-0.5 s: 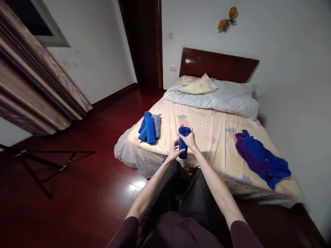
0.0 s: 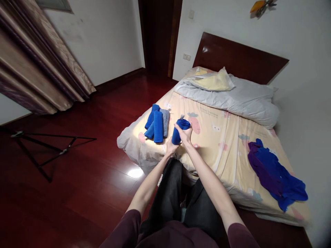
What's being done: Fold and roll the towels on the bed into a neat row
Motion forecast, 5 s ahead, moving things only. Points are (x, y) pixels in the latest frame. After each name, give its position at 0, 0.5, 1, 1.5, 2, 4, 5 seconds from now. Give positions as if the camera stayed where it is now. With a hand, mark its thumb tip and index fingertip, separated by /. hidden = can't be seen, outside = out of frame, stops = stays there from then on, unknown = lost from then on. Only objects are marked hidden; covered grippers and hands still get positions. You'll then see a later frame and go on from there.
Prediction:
blue rolled towel: (179, 131) (175, 129) (175, 128) (175, 128) (176, 128) hidden (172, 127)
purple towel: (263, 174) (263, 174) (263, 174) (263, 174) (263, 174) (258, 165) (244, 196)
right hand: (176, 123)/(182, 122) (170, 121)/(179, 118) (170, 123)/(178, 119) (170, 123)/(177, 121) (170, 123)/(177, 122) (267, 183)/(265, 182) (255, 229)/(249, 224)

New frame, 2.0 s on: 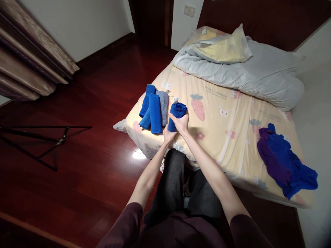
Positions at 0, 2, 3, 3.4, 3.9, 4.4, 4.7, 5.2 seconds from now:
purple towel: (272, 158) (269, 155) (264, 210) outside (195, 242) (193, 246) (203, 230) (226, 177)
right hand: (168, 111)/(177, 109) (276, 174)/(274, 172) outside outside outside outside (293, 246)/(284, 240) outside

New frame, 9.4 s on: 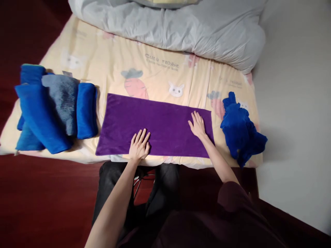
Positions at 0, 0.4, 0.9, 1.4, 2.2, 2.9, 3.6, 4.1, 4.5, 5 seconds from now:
left hand: (149, 144)/(151, 132) (150, 143)/(151, 131) (128, 117)/(126, 109) (121, 101)/(116, 93) (117, 120)/(110, 109) (146, 128)/(143, 117) (129, 126)/(122, 115) (131, 101)/(124, 93) (129, 109)/(122, 100) (121, 161)/(111, 153)
right hand: (193, 119)/(195, 111) (201, 116)/(206, 111) (200, 116)/(205, 110) (201, 116)/(206, 109) (201, 116)/(206, 110) (199, 118)/(205, 112) (200, 138)/(206, 131) (198, 114)/(203, 109) (202, 117)/(208, 113) (210, 157)/(214, 150)

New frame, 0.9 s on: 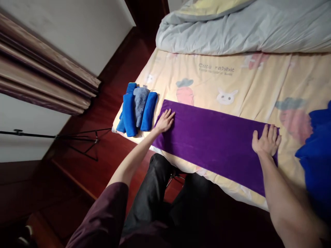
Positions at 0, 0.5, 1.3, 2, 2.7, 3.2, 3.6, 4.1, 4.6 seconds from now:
left hand: (174, 120)/(174, 113) (172, 106)/(169, 99) (165, 121)/(163, 112) (186, 133)/(185, 122) (172, 128)/(170, 118) (179, 107)/(175, 99) (176, 113)/(172, 105) (160, 156)/(156, 147) (161, 169)/(157, 157)
right hand: (257, 131)/(267, 124) (258, 132)/(269, 124) (258, 132)/(268, 124) (254, 134)/(267, 128) (251, 161)/(263, 154) (253, 129)/(265, 123) (260, 134)/(273, 130) (264, 195)/(274, 188) (210, 195)/(210, 187)

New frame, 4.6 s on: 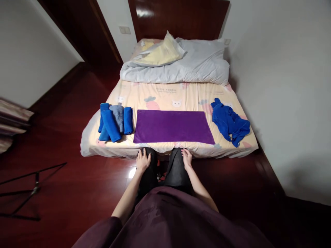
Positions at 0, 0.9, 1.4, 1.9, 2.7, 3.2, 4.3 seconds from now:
purple towel: (173, 127) (173, 127) (173, 127) (171, 126) (179, 121) (183, 109) (161, 145)
left hand: (150, 154)/(144, 149) (171, 122)/(172, 121) (173, 112)/(174, 110) (174, 108)/(174, 107) (170, 85)/(168, 86) (149, 66)/(148, 67) (109, 123)/(110, 121)
right hand: (184, 150)/(183, 149) (173, 140)/(173, 141) (174, 142)/(172, 140) (174, 143)/(172, 141) (207, 133)/(204, 136) (230, 101)/(230, 102) (208, 128)/(210, 125)

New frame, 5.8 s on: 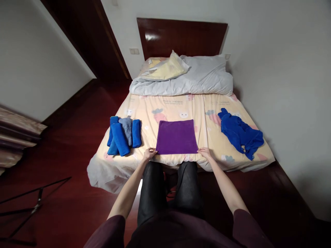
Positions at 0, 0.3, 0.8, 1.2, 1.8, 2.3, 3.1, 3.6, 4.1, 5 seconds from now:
left hand: (160, 151)/(156, 150) (160, 155)/(154, 155) (159, 147)/(155, 146) (161, 128)/(159, 126) (164, 127)/(163, 126) (162, 122)/(162, 121) (167, 131)/(163, 126) (159, 158)/(157, 151) (155, 158)/(156, 154) (153, 158)/(157, 153)
right hand: (196, 151)/(199, 151) (198, 155)/(202, 156) (196, 149)/(199, 149) (192, 130)/(194, 129) (188, 128)/(191, 126) (187, 120)/(189, 118) (182, 128)/(184, 123) (190, 152)/(193, 146) (199, 159)/(197, 154) (198, 156)/(195, 151)

